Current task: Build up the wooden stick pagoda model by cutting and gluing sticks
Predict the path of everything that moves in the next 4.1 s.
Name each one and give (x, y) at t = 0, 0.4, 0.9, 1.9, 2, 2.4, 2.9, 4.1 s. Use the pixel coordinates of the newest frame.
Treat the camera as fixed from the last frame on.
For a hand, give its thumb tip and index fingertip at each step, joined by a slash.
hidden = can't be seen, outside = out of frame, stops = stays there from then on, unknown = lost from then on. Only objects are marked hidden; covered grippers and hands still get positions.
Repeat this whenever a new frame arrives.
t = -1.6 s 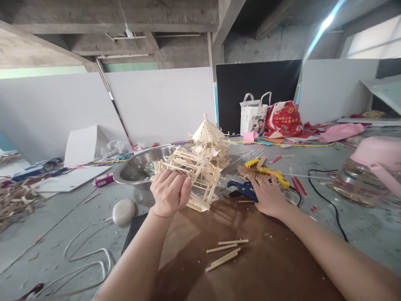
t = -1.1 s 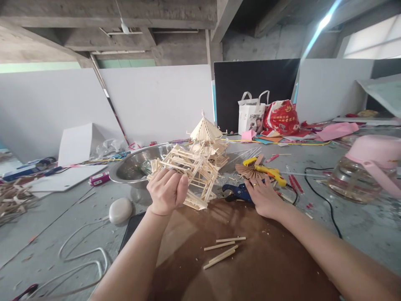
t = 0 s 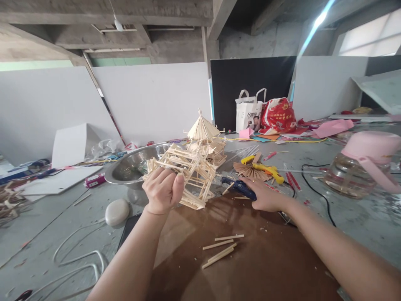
hexagonal wooden stick pagoda base: (187, 174) (185, 177) (189, 182) (197, 192) (198, 193) (196, 193) (194, 193) (166, 215)
blue hot glue gun: (241, 188) (241, 187) (241, 181) (246, 175) (246, 174) (247, 172) (243, 175) (243, 184)
short wooden stick: (227, 189) (226, 207) stops
right hand: (257, 203)/(239, 179) (258, 201)/(241, 177) (250, 194)/(242, 169) (251, 185)/(250, 165) (251, 185)/(250, 165) (251, 183)/(250, 165) (250, 187)/(249, 171) (244, 196)/(249, 178)

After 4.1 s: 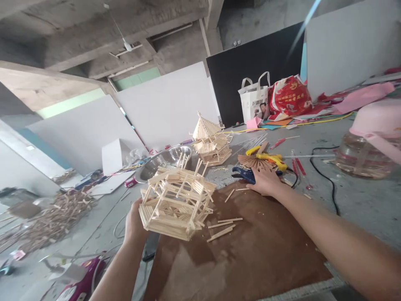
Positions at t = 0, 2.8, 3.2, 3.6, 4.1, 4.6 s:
hexagonal wooden stick pagoda base: (177, 203) (198, 192) (197, 195) stops
left hand: (147, 202)/(152, 199) (181, 204)/(186, 196) (164, 203)/(187, 199) (165, 201)/(184, 203) (167, 200)/(182, 202) (170, 199)/(184, 204)
right hand: (247, 185)/(252, 168) (249, 185)/(253, 169) (249, 185)/(254, 171) (251, 183)/(256, 169) (251, 182)/(257, 169) (255, 178)/(263, 165)

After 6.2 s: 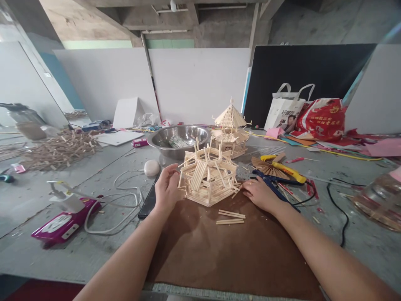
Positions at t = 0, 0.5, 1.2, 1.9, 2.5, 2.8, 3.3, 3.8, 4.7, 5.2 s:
hexagonal wooden stick pagoda base: (210, 178) (210, 178) (210, 178) (211, 176) (214, 175) (216, 174) (217, 173) (215, 176) (212, 176) (211, 176)
short wooden stick: (245, 191) (245, 191) (245, 191) (245, 191) (245, 191) (245, 191) (243, 192) (254, 190) stops
short wooden stick: (256, 188) (256, 188) (256, 188) (256, 188) (256, 188) (256, 188) (254, 186) (252, 185) (212, 173) (210, 175)
right hand: (244, 192)/(241, 191) (244, 192)/(241, 192) (244, 192)/(242, 190) (255, 182)/(251, 180) (259, 186)/(255, 187) (250, 190)/(244, 185) (248, 193)/(247, 194) (261, 185)/(255, 183) (235, 171)/(229, 171) (230, 173)/(228, 171)

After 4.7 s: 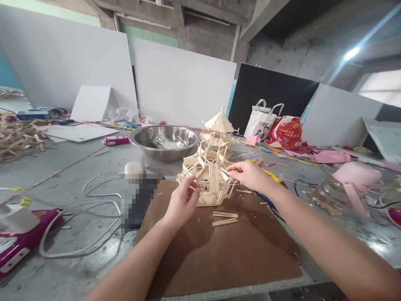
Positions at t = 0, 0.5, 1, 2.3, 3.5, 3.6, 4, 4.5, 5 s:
short wooden stick: (226, 173) (223, 174) (223, 173) (234, 180) (236, 173) (238, 173) (247, 171) stops
left hand: (198, 189)/(198, 179) (199, 190)/(199, 178) (198, 189)/(198, 179) (191, 187)/(193, 179) (197, 193)/(200, 189) (200, 196)/(204, 190) (216, 214)/(221, 195) (195, 189)/(195, 199) (201, 188)/(204, 187)
right hand: (232, 174)/(225, 174) (226, 175)/(223, 173) (227, 175)/(224, 173) (231, 187)/(229, 187) (233, 179)/(233, 180) (235, 178)/(235, 179) (242, 179)/(242, 179) (246, 178)/(246, 179) (245, 179)/(245, 180)

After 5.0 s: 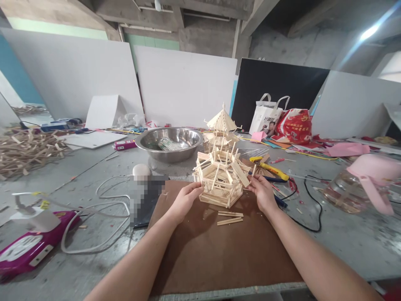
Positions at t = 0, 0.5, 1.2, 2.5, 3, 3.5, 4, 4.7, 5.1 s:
left hand: (204, 187)/(208, 186) (213, 199)/(216, 191) (216, 205)/(218, 192) (217, 207)/(218, 191) (213, 200)/(214, 189) (201, 186)/(203, 187) (194, 184)/(196, 181) (196, 188)/(200, 179) (196, 189)/(200, 177)
right hand: (250, 177)/(250, 178) (252, 174)/(255, 175) (253, 174)/(254, 175) (249, 175)/(249, 174) (247, 175)/(248, 175) (243, 179)/(242, 178) stops

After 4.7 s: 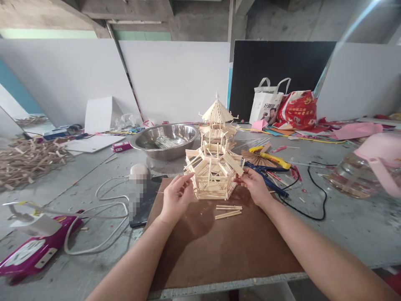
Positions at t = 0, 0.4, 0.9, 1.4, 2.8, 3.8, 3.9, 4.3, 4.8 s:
short wooden stick: (229, 207) (229, 207) (229, 207) (229, 207) (229, 207) (228, 200) (225, 200) (222, 200) (225, 205)
left hand: (190, 185)/(194, 175) (191, 186)/(194, 174) (192, 186)/(194, 173) (201, 191)/(202, 172) (192, 187)/(196, 179) (239, 193)/(242, 196) (234, 192)/(238, 192) (230, 197)/(234, 190) (235, 202)/(237, 199)
right hand: (239, 174)/(239, 172) (239, 174)/(239, 172) (239, 174)/(239, 172) (244, 168)/(245, 168) (238, 167)/(232, 164) (269, 183)/(267, 184) (271, 182)/(267, 183) (275, 191)/(266, 192) (264, 183)/(257, 183)

